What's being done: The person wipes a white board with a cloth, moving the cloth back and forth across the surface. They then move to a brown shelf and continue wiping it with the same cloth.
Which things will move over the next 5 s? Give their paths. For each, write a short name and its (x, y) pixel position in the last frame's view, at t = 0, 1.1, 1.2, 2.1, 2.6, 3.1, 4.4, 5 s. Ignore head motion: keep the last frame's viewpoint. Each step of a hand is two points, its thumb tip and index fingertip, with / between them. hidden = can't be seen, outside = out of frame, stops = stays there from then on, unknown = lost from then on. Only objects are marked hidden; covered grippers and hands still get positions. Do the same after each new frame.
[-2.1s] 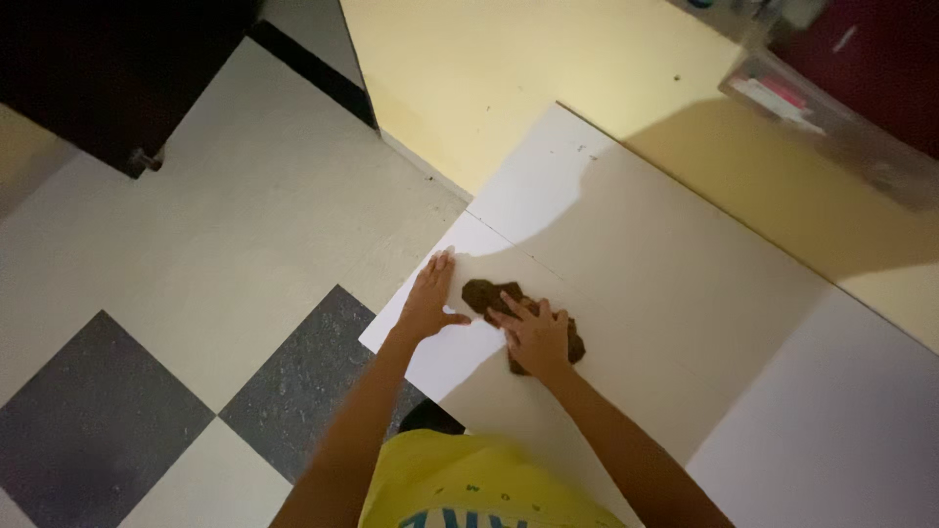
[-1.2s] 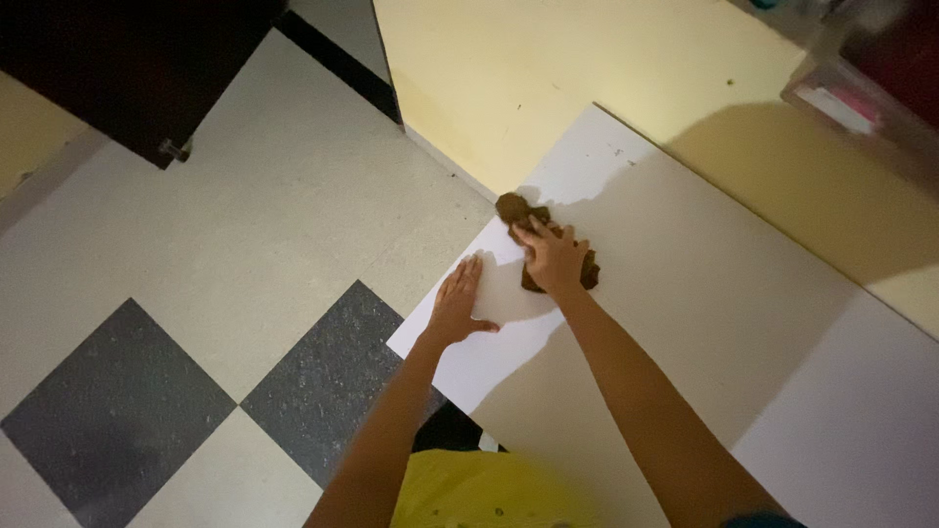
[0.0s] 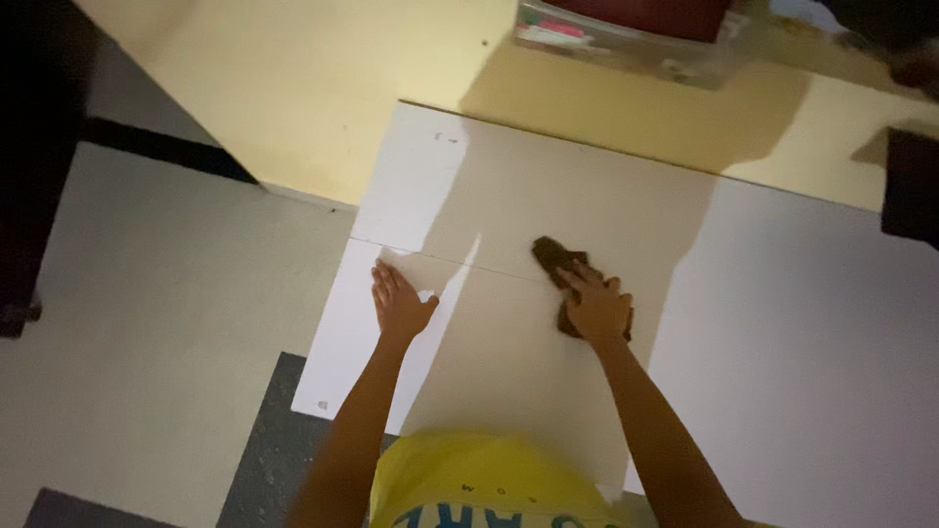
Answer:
brown cloth: (582, 289) (548, 336) (531, 331) (605, 355) (727, 365) (768, 348) (603, 357) (601, 325)
left hand: (437, 299)/(385, 267) (440, 300)/(448, 273) (434, 297)/(443, 271) (436, 300)/(437, 267) (496, 297)/(475, 264) (588, 331)/(561, 273) (544, 312)/(540, 273) (515, 307)/(509, 257)
right hand: (567, 295)/(564, 268) (523, 337)/(541, 303) (504, 333)/(520, 299) (587, 370)/(586, 338) (710, 376)/(717, 348) (751, 348)/(758, 327) (577, 369)/(577, 338) (585, 331)/(578, 304)

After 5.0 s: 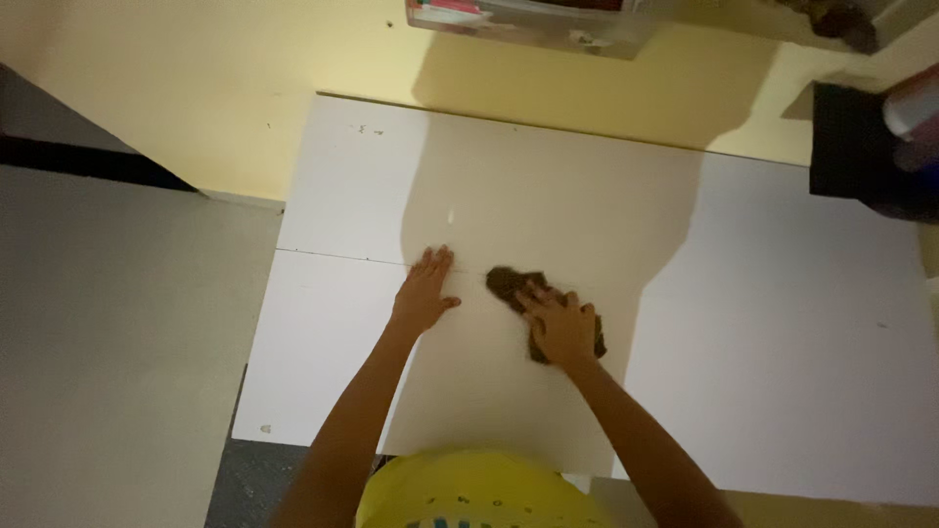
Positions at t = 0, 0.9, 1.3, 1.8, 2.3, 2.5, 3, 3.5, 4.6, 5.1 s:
brown cloth: (547, 312) (565, 232) (579, 303) (752, 325) (715, 326) (651, 314) (601, 317) (733, 318) (817, 353) (702, 361)
left hand: (459, 303)/(449, 252) (458, 304)/(437, 244) (531, 319)/(516, 249) (539, 319)/(526, 254) (536, 319)/(527, 252) (537, 319)/(528, 252) (558, 317)/(547, 262) (643, 330)/(634, 287) (726, 369)/(732, 327) (632, 349)/(624, 306)
right hand: (531, 319)/(524, 293) (549, 228)/(568, 217) (565, 305)/(565, 281) (740, 316)/(758, 303) (700, 318)/(711, 301) (635, 310)/(641, 290) (588, 320)/(587, 301) (724, 317)/(715, 295) (785, 356)/(811, 323) (684, 382)/(680, 343)

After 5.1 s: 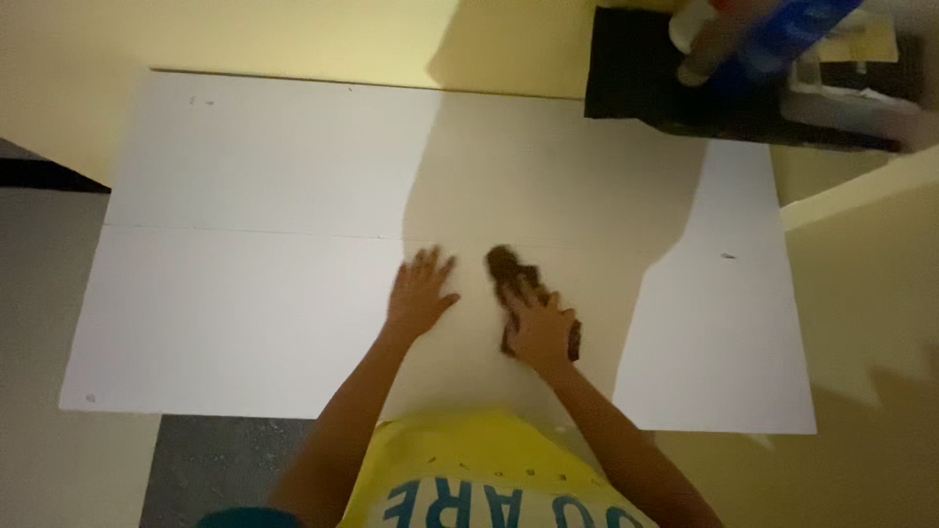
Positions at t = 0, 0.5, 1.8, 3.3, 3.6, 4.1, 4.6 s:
brown cloth: (530, 304) (490, 308) (455, 248) (397, 277) (442, 221) (340, 175) (304, 260)
left hand: (459, 296)/(452, 255) (421, 293)/(393, 231) (415, 300)/(375, 233) (338, 323)/(289, 247) (298, 308)/(244, 237) (272, 315)/(218, 242) (267, 313)/(216, 234)
right hand: (511, 325)/(509, 288) (484, 319)/(462, 304) (444, 261)/(427, 240) (396, 336)/(384, 266) (427, 269)/(442, 205) (317, 221)/(326, 169) (294, 318)/(282, 257)

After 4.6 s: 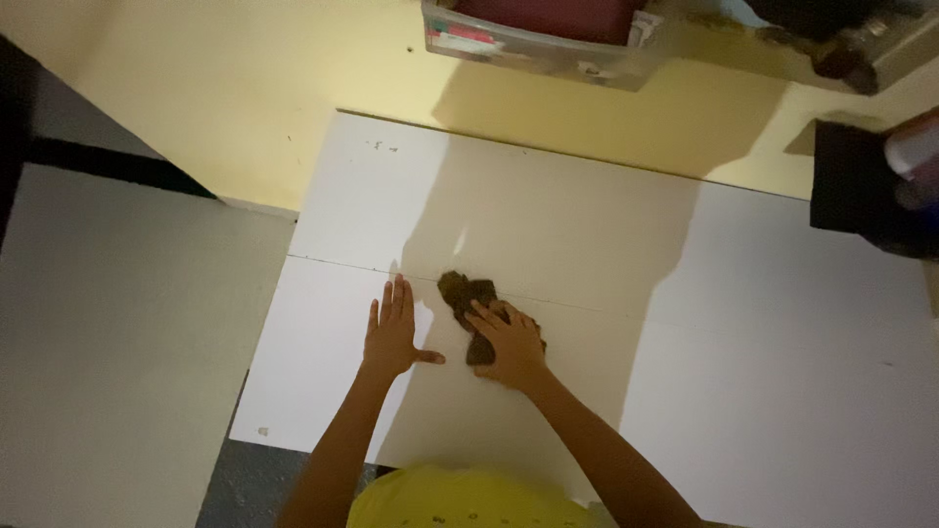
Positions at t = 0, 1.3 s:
brown cloth: (490, 320) (573, 223)
left hand: (445, 368)/(404, 282) (439, 333)/(401, 265)
right hand: (475, 377)/(468, 314) (535, 242)/(567, 200)

